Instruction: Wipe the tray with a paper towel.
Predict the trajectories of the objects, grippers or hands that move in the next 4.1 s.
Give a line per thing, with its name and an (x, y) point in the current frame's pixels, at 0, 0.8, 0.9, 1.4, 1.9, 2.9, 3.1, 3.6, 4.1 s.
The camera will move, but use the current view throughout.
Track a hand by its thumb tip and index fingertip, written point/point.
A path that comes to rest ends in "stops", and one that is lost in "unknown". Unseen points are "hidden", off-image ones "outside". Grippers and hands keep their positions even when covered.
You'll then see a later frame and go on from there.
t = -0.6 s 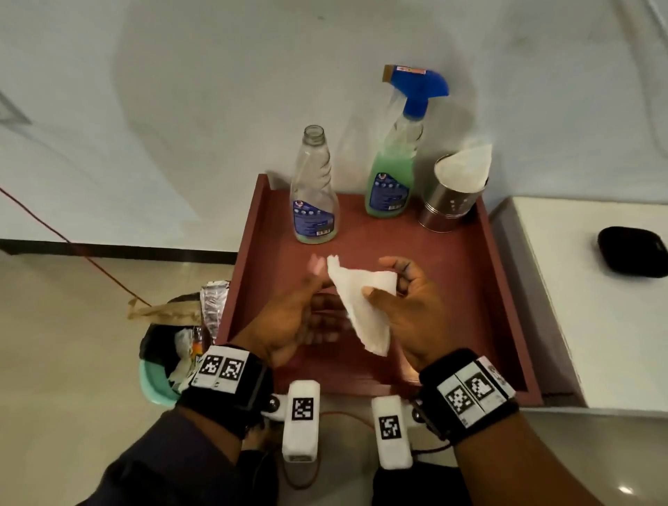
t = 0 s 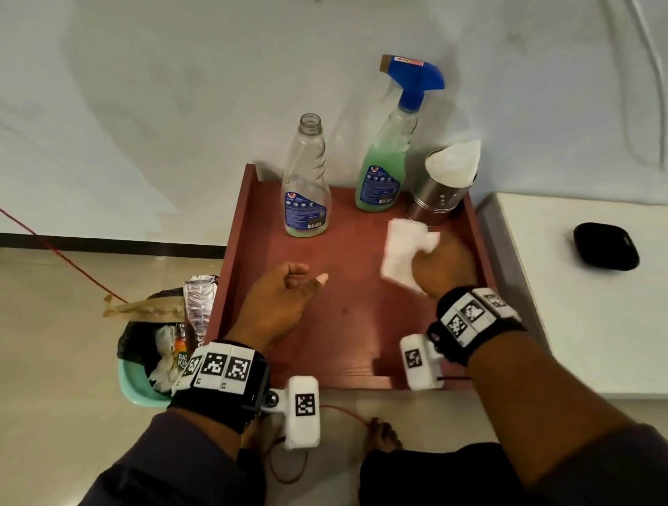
white paper towel: (405, 251) (352, 242) (387, 250) (367, 245) (286, 305) (382, 298) (455, 282) (452, 289) (460, 294)
left hand: (325, 271)/(312, 268) (329, 271)/(315, 266) (321, 263)/(308, 259) (300, 248)/(290, 249) (291, 249)/(278, 253) (325, 290)/(306, 282) (334, 296)/(316, 286) (367, 319)/(346, 292) (369, 309)/(350, 282)
right hand: (425, 250)/(423, 241) (352, 263)/(353, 252) (378, 273)/(385, 269) (344, 264)/(346, 262) (304, 331)/(298, 298) (391, 327)/(389, 310) (451, 316)/(451, 295) (417, 295)/(433, 292) (428, 316)/(433, 309)

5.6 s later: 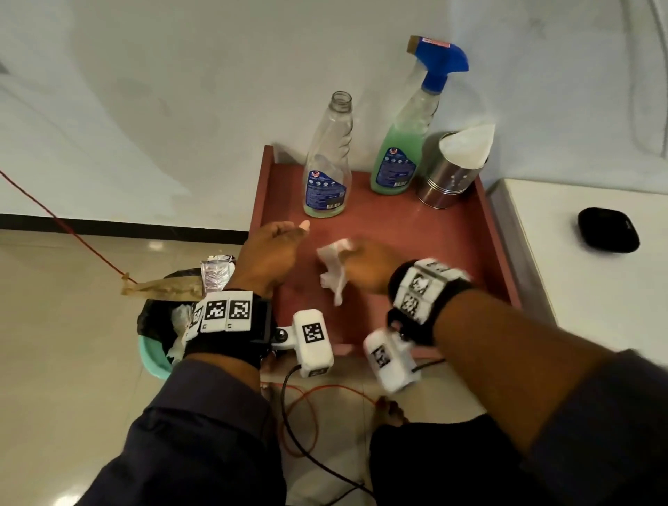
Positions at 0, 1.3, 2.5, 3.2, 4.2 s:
white paper towel: (334, 267) (345, 318) (357, 282) (201, 299) hidden
left hand: (307, 219)/(299, 224) (335, 227)/(321, 229) (347, 265)/(347, 261) (186, 307)/(186, 300) (354, 158)/(329, 120)
right hand: (346, 253)/(342, 262) (353, 343)/(341, 340) (389, 265)/(395, 258) (364, 280)/(363, 283) (348, 172)/(352, 121)

